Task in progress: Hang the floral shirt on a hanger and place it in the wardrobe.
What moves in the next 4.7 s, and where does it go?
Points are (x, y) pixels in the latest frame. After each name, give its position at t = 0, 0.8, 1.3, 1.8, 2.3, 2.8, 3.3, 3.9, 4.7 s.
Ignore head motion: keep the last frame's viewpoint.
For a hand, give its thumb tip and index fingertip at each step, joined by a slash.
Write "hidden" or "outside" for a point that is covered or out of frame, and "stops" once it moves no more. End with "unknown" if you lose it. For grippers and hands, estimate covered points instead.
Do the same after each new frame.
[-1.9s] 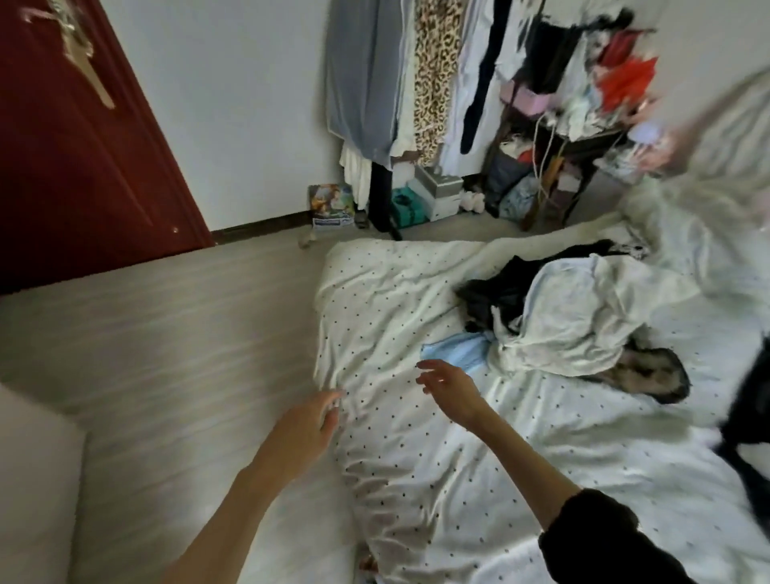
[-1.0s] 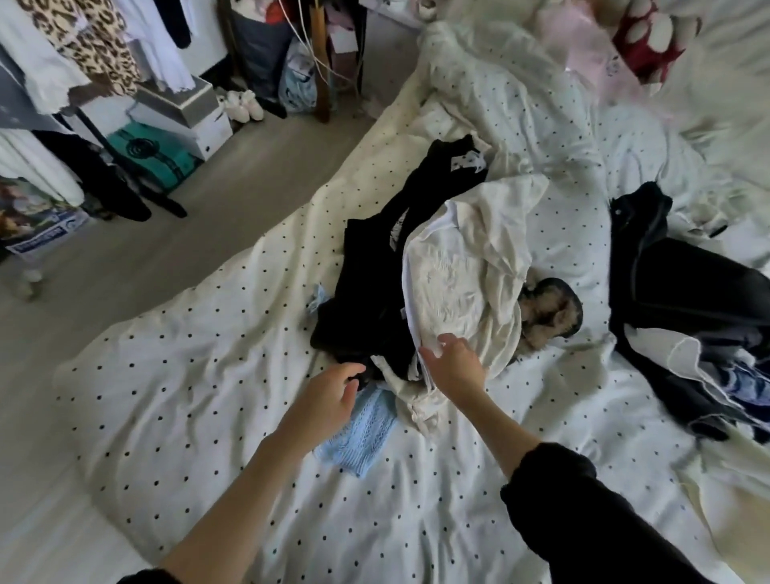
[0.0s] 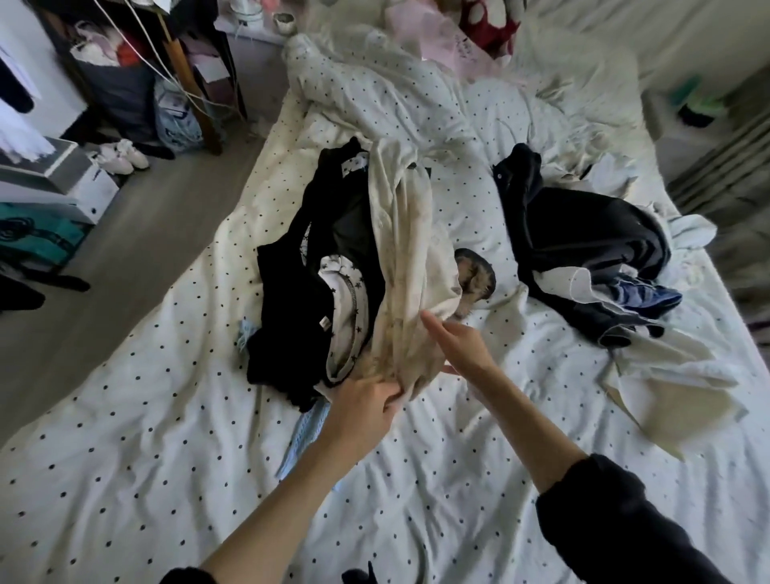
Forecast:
cream floral shirt: (407, 283) (425, 295) (434, 297) (453, 304) (455, 297) (444, 309) (456, 307) (560, 475) outside
left hand: (399, 392)/(387, 407) (365, 401)/(379, 366) (399, 414)/(400, 381) (484, 390)/(468, 395) (455, 385)/(451, 380) (431, 383)/(432, 370) (441, 392)/(450, 390) outside unknown
right hand: (419, 316)/(429, 346) (461, 390)/(471, 370) (460, 406)/(459, 417) (575, 424)/(565, 429) (563, 379)/(552, 392) (483, 392)/(493, 345) (515, 378)/(504, 354) (712, 581)/(703, 580) unknown

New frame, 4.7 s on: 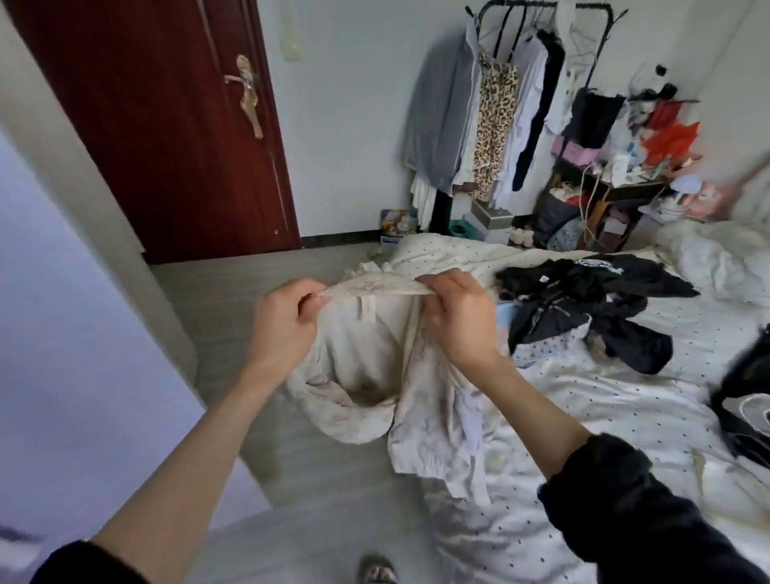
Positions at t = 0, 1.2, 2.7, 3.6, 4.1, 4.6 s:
cream floral shirt: (391, 367) outside outside hidden hidden hidden
left hand: (319, 291)/(323, 291) outside unknown
right hand: (431, 297)/(419, 282) outside outside unknown

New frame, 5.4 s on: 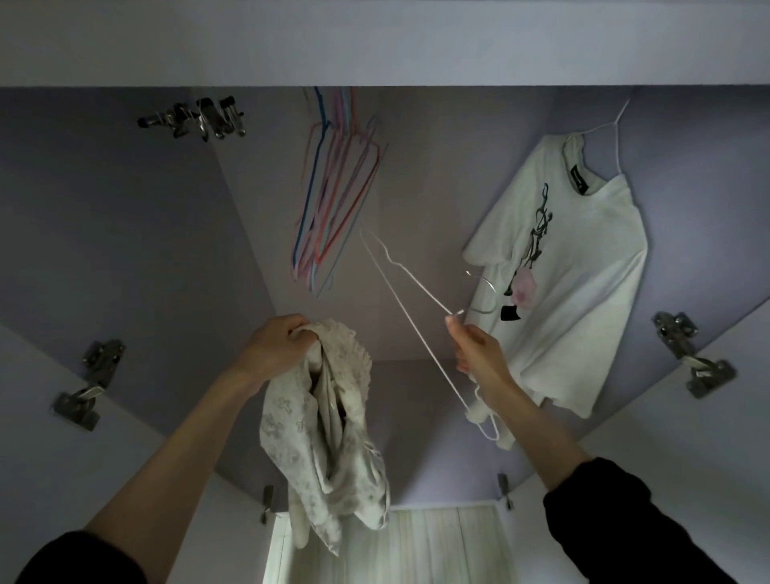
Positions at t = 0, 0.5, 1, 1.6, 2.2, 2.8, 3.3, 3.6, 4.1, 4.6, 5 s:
cream floral shirt: (325, 427) (321, 427) (311, 431) (335, 421) (345, 414) (323, 406) (330, 401) (346, 405) (332, 405) (361, 361) (394, 355)
white wire hanger: (439, 331) (452, 394) (438, 383) (403, 373) (399, 384) (351, 362) (323, 338) (347, 346) (345, 325) (378, 297) (436, 283)
left hand: (309, 330)/(301, 344) (303, 340)/(303, 354) (304, 331)/(300, 352) (369, 339)/(372, 323) (348, 342)/(357, 335) (301, 325)/(310, 313) (273, 312)/(280, 297) (292, 330)/(299, 322) (291, 305)/(297, 295) (326, 308)/(315, 275) (242, 295)/(248, 289)
right hand: (444, 315)/(460, 343) (478, 349)/(471, 367) (444, 359)/(441, 380) (405, 329)/(394, 349) (365, 373)/(371, 361) (441, 336)/(440, 311) (464, 339)/(476, 329) (459, 326)/(456, 334) (436, 329)/(434, 316) (433, 271)/(429, 278) (487, 270)/(483, 278)

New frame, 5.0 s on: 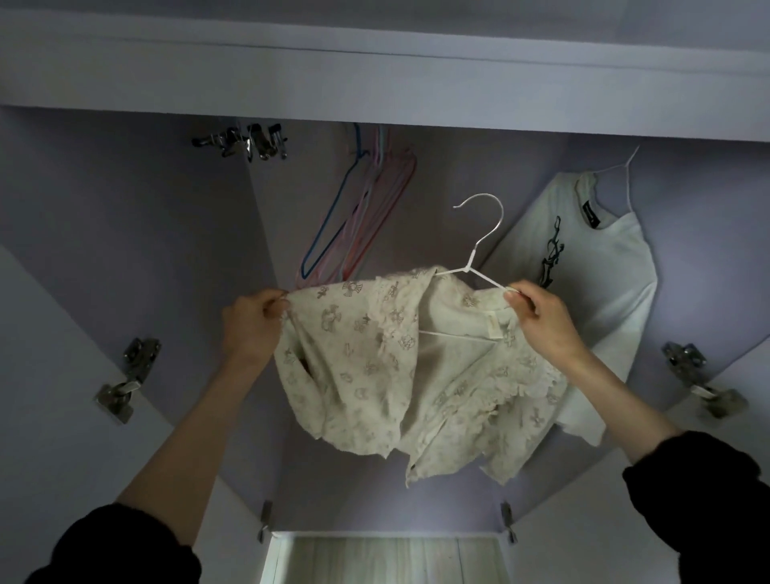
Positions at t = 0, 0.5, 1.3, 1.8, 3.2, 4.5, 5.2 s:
cream floral shirt: (415, 367) (430, 398) (382, 403) (382, 377) (571, 354) (575, 308) (611, 339)
white wire hanger: (460, 301) (442, 320) (398, 314) (376, 297) (603, 231) (619, 194) (674, 240)
left hand: (276, 302)/(281, 297) (372, 311)/(367, 288) (335, 291)/(339, 289) (312, 276)/(315, 270) (492, 198)/(548, 118) (482, 205)/(545, 120) (659, 558)/(687, 528)
right hand: (506, 292)/(502, 300) (489, 303)/(483, 304) (495, 322)/(495, 301) (539, 317)/(533, 319) (631, 274)/(615, 265) (630, 244)/(645, 226) outside

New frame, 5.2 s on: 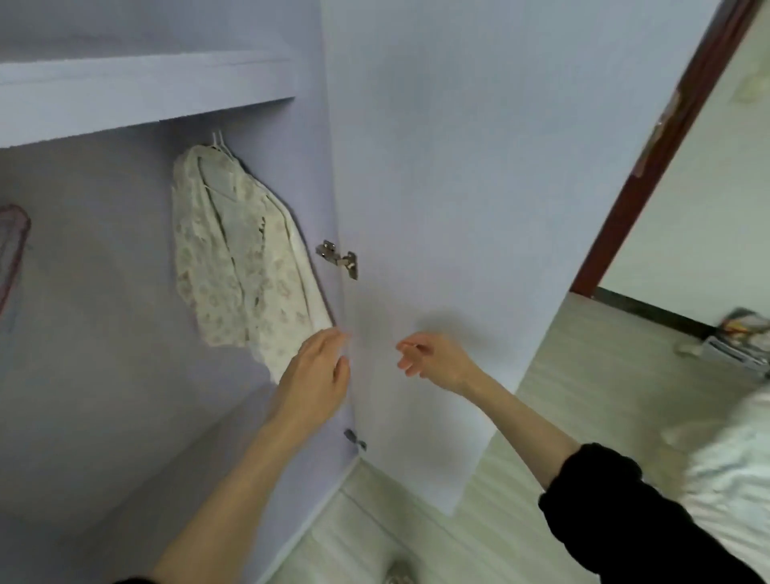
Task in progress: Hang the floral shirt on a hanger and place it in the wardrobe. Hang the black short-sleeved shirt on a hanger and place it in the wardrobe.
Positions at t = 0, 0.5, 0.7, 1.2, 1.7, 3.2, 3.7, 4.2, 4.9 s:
left hand: (341, 355)/(347, 331) (670, 474)/(687, 466) outside outside outside outside outside outside outside
right hand: (404, 347)/(397, 353) outside outside outside outside outside outside outside outside

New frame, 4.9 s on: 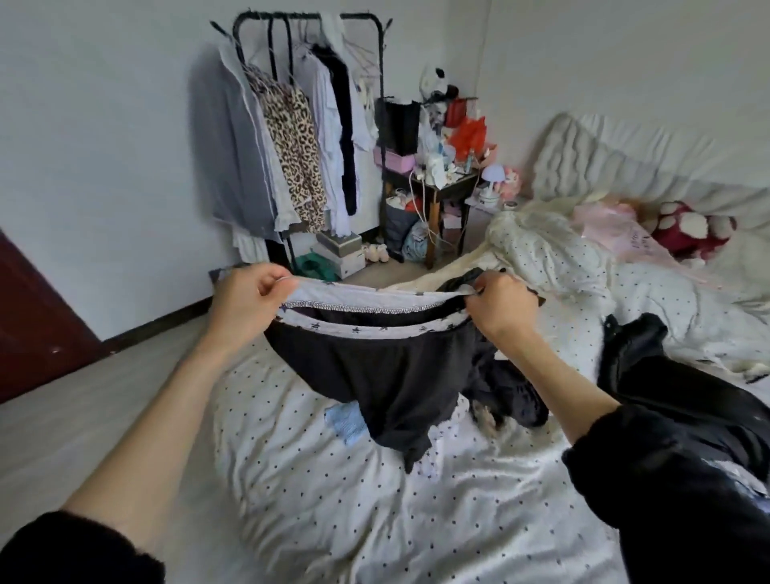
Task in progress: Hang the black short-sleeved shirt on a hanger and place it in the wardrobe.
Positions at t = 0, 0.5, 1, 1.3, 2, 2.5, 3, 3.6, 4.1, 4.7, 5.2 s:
black short-sleeved shirt with star trim: (385, 367) outside outside hidden hidden hidden hidden hidden hidden hidden hidden
left hand: (293, 277)/(295, 281) outside unknown
right hand: (479, 295)/(476, 291) (187, 375)/(177, 371) unknown

